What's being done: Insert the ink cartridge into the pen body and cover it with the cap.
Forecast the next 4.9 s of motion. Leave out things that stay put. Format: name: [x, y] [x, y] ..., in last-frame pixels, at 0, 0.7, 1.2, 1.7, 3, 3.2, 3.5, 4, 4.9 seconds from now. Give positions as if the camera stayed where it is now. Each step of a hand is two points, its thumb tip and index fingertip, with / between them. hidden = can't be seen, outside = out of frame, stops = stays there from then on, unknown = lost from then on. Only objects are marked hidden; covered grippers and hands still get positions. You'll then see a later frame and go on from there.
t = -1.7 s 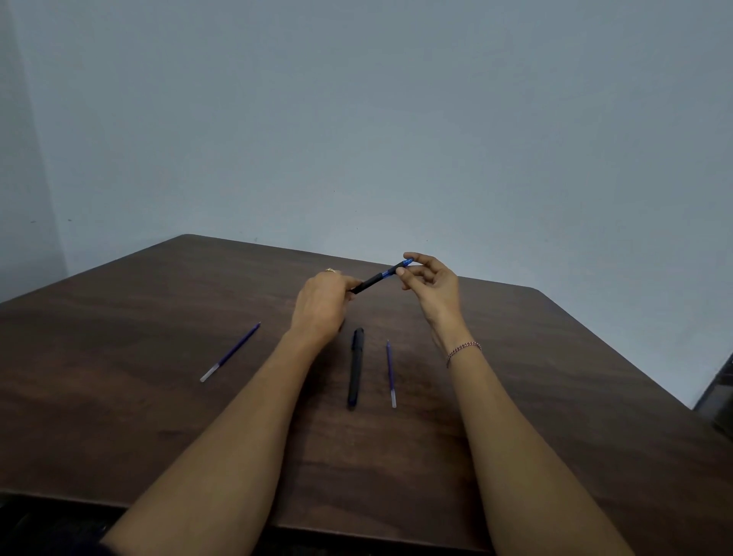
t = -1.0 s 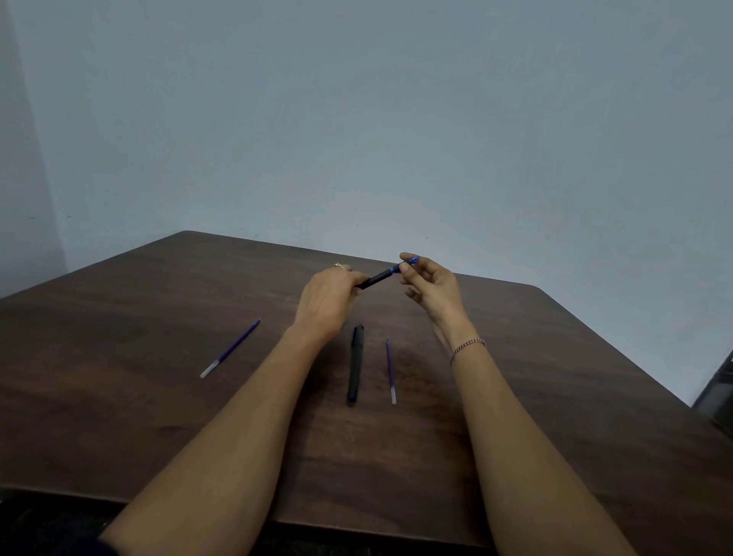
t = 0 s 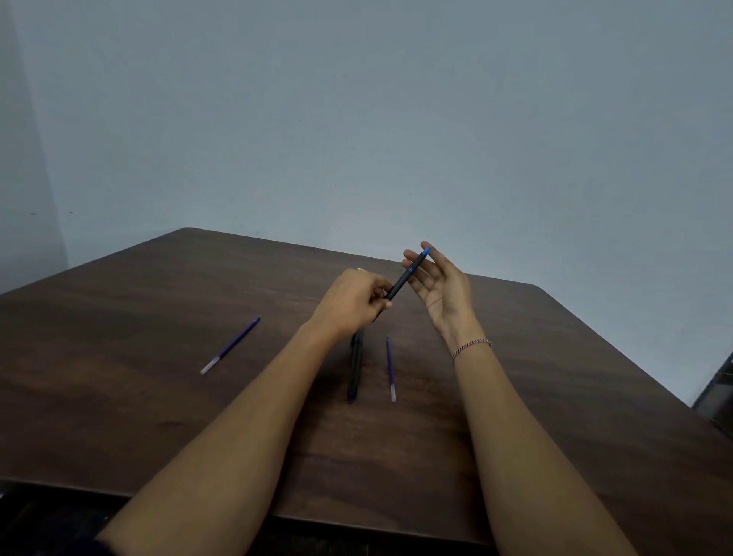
right hand: [434, 252]/[421, 244] [428, 247]/[418, 244] [420, 251]/[421, 244] [420, 251]/[422, 242] [428, 246]/[413, 246] [429, 246]/[418, 250] [427, 247]/[412, 245] [429, 245]/[413, 242] [420, 249]/[418, 240]

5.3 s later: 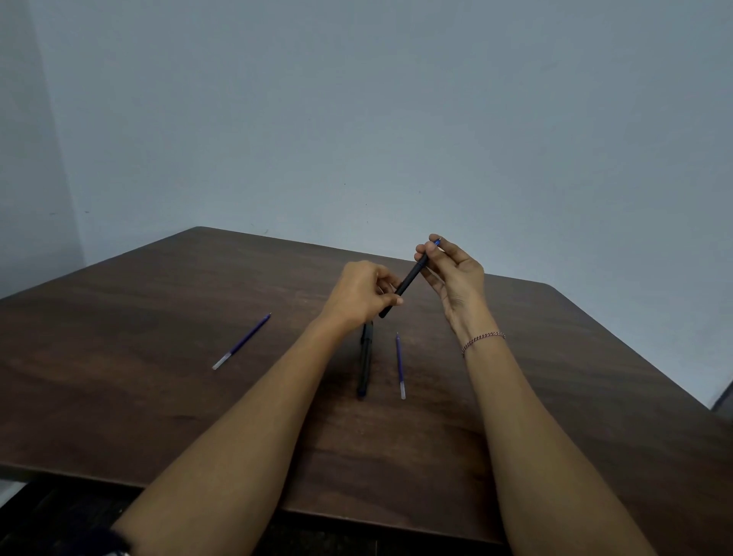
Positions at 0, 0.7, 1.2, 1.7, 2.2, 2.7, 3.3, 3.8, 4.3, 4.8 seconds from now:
black pen barrel: [404, 287] [322, 242] [348, 249] [373, 271] [384, 280] [380, 279] [382, 268] [413, 295] [442, 317] [526, 376]
blue-tipped pen grip section: [431, 252] [325, 212] [356, 222] [393, 247] [409, 266] hidden hidden hidden hidden hidden
black pen cap: hidden [343, 319] [364, 302] [421, 262] [436, 252] [414, 256] [409, 250] [437, 264] [452, 280] [510, 347]
left hand: [402, 298]/[398, 281] [324, 263]/[315, 254] [346, 271]/[336, 262] [363, 289]/[361, 276] [367, 295]/[371, 283] [366, 291]/[371, 280] [359, 279]/[371, 269] [405, 320]/[408, 286] [445, 347]/[441, 303] [557, 418]/[516, 318]
right hand: [426, 246]/[429, 238] [340, 302]/[340, 303] [355, 300]/[358, 303] [414, 267]/[430, 254] [435, 254]/[448, 246] [413, 258]/[422, 247] [373, 270]/[415, 242] [416, 285]/[438, 254] [440, 277]/[442, 272] [524, 299]/[507, 331]

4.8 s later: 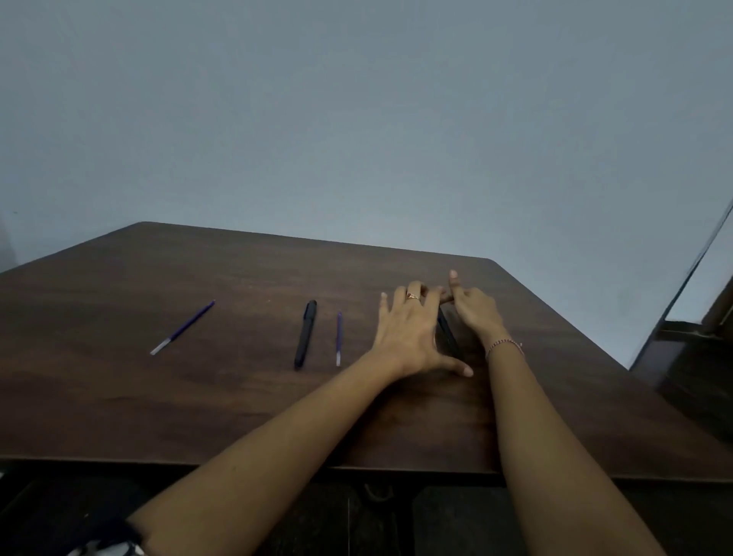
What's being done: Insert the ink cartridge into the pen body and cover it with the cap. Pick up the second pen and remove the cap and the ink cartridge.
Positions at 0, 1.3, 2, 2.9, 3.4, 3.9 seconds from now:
black pen barrel: [304, 345] [304, 345] [304, 345] [309, 307] [323, 283] [329, 288]
black pen cap: [310, 311] [310, 311] [310, 311] [324, 263] [338, 234] [331, 232]
left hand: [472, 370]/[441, 287] [461, 354]/[424, 253] [317, 369]/[292, 277] [314, 346]/[282, 255] [325, 236]/[325, 238] [330, 233]/[337, 238]
right hand: [452, 271]/[442, 302] [448, 268]/[446, 292] [319, 270]/[325, 275] [319, 277]/[346, 234] [331, 251]/[376, 205] [334, 253]/[356, 228]

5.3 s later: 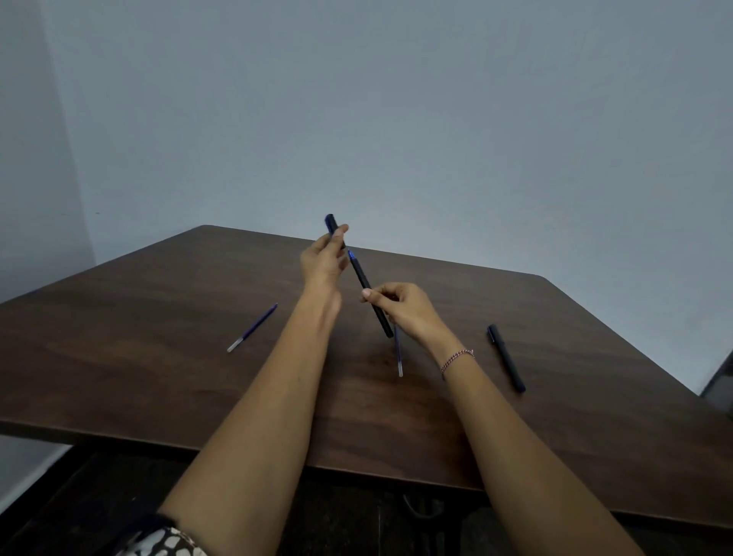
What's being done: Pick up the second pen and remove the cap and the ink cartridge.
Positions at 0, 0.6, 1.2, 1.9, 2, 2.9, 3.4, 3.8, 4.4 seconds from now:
black pen barrel: [378, 310] [391, 294] [384, 303] [387, 310] [385, 306] [401, 289] [384, 283] [390, 282] [391, 291]
black pen cap: [333, 227] [352, 305] [350, 311] stops
blue-tipped pen grip section: [355, 264] [386, 241] [380, 246] [379, 254] [374, 251] [399, 238] [380, 232] [388, 230] [382, 235]
left hand: [346, 233]/[347, 229] [355, 307]/[332, 301] [367, 250]/[386, 255] [385, 254]/[383, 252] [382, 250]/[375, 247] [405, 242]/[400, 239] [390, 235]/[381, 231] [386, 237]/[389, 232] [391, 238]/[389, 232]
right hand: [362, 287]/[360, 298] [382, 268]/[381, 277] [378, 275]/[370, 285] [370, 284]/[376, 291] [379, 273]/[369, 287] [387, 274]/[394, 279] [377, 270]/[376, 274] [384, 270]/[385, 269] [374, 276]/[378, 272]

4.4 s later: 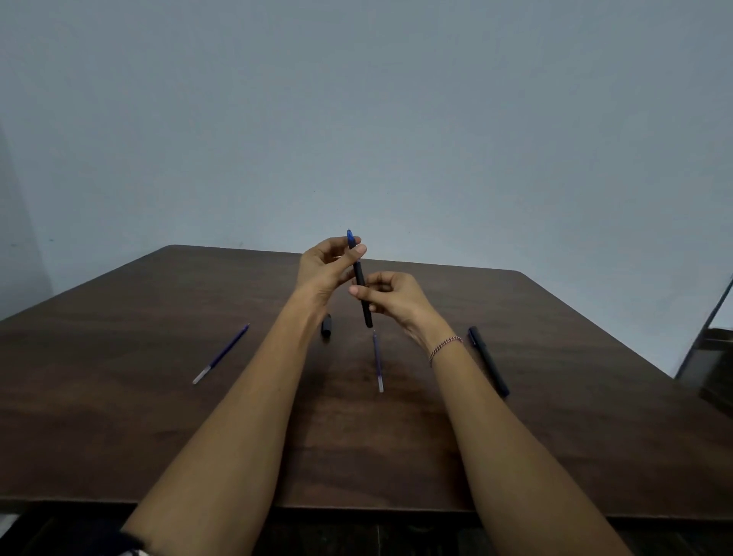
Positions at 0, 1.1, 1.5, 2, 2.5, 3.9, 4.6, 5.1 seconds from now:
black pen barrel: [365, 303] [369, 308] [369, 304] [366, 304] [371, 304] [372, 311] [378, 278] [375, 276]
blue-tipped pen grip section: [353, 244] [342, 253] [353, 252] [347, 249] [346, 254] [309, 242] [307, 319] [306, 326]
blue ink cartridge: hidden hidden hidden hidden hidden [351, 265] [376, 229] [379, 226]
left hand: [363, 247]/[360, 241] [357, 250]/[352, 236] [348, 247]/[356, 240] [357, 252]/[350, 240] [346, 240]/[349, 244] [315, 234]/[309, 233] [312, 302]/[301, 299] [308, 314]/[301, 303]
right hand: [348, 288]/[353, 283] [341, 298]/[352, 289] [343, 296]/[350, 288] [359, 269]/[348, 284] [353, 275]/[354, 266] [352, 280]/[356, 274] [372, 256]/[376, 252] [372, 252]/[376, 254]

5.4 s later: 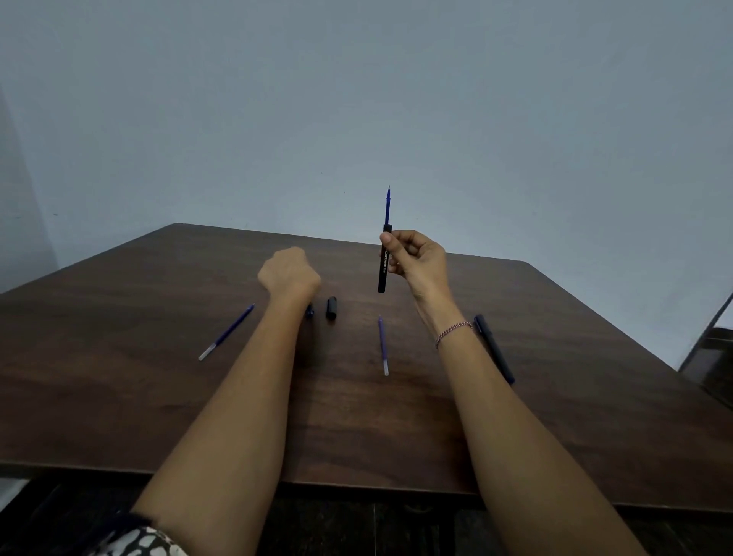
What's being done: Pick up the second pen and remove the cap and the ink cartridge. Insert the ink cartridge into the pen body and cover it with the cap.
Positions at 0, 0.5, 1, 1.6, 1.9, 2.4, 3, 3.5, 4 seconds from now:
black pen barrel: [384, 261] [380, 278] [379, 283] [377, 290] [376, 294] [375, 299] [371, 290] [378, 279] [375, 278]
blue ink cartridge: [388, 209] [375, 226] [367, 229] [355, 233] [345, 234] [336, 234] [274, 217] [209, 311] [204, 326]
left hand: [307, 282]/[300, 279] [371, 232]/[370, 236] [373, 237]/[369, 241] [356, 225]/[353, 227] [342, 219]/[338, 221] [323, 214]/[323, 217] [264, 196]/[265, 197] [232, 294]/[216, 294] [231, 318]/[207, 311]
right hand: [382, 235]/[385, 238] [371, 249]/[374, 254] [365, 254]/[371, 260] [361, 260]/[368, 270] [358, 266]/[366, 273] [354, 274]/[362, 281] [355, 262]/[362, 270] [366, 251]/[368, 260] [366, 250]/[368, 257]

